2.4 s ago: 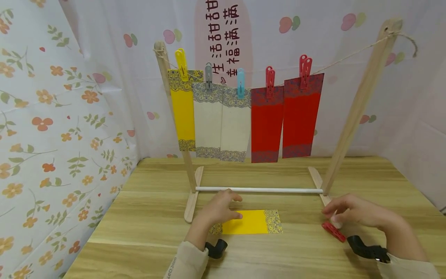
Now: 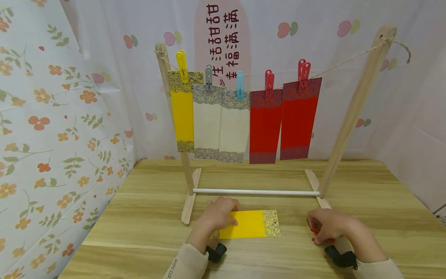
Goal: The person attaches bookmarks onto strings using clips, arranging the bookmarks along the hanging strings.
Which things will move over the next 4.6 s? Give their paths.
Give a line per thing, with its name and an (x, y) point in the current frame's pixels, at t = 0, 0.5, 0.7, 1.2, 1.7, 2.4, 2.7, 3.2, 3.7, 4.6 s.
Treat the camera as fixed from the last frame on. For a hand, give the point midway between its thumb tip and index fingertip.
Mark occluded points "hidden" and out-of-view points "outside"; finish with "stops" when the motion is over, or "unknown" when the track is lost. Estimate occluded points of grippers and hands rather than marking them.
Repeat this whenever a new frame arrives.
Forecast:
yellow bookmark with patterned ends: (244, 224) (243, 223) (245, 223) (250, 215) (259, 206) (273, 182) (276, 171) (290, 155) (302, 140) (323, 119)
red plastic clip: (315, 231) (313, 226) (311, 223) (312, 219) (317, 213) (327, 183) (334, 167) (344, 136) (353, 96) (366, 35)
left hand: (241, 221) (242, 221) (242, 223) (248, 214) (254, 204) (265, 182) (268, 172) (279, 159) (289, 146) (310, 128)
right hand: (319, 237) (312, 229) (310, 227) (309, 220) (314, 211) (327, 179) (335, 164) (347, 131) (360, 87) (376, 17)

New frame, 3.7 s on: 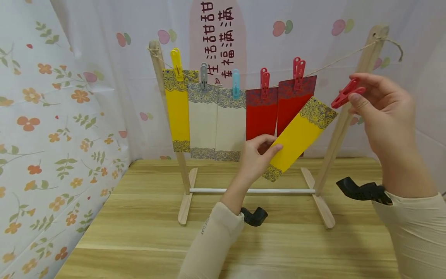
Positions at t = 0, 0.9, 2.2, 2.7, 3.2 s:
yellow bookmark with patterned ends: (298, 138) (319, 117) (334, 113) (337, 113) (334, 108)
red plastic clip: (347, 94) (360, 33) (355, 51) (356, 56) (352, 52)
left hand: (285, 144) (305, 126) (319, 122) (322, 122) (314, 131)
right hand: (354, 85) (370, 15) (358, 36) stops

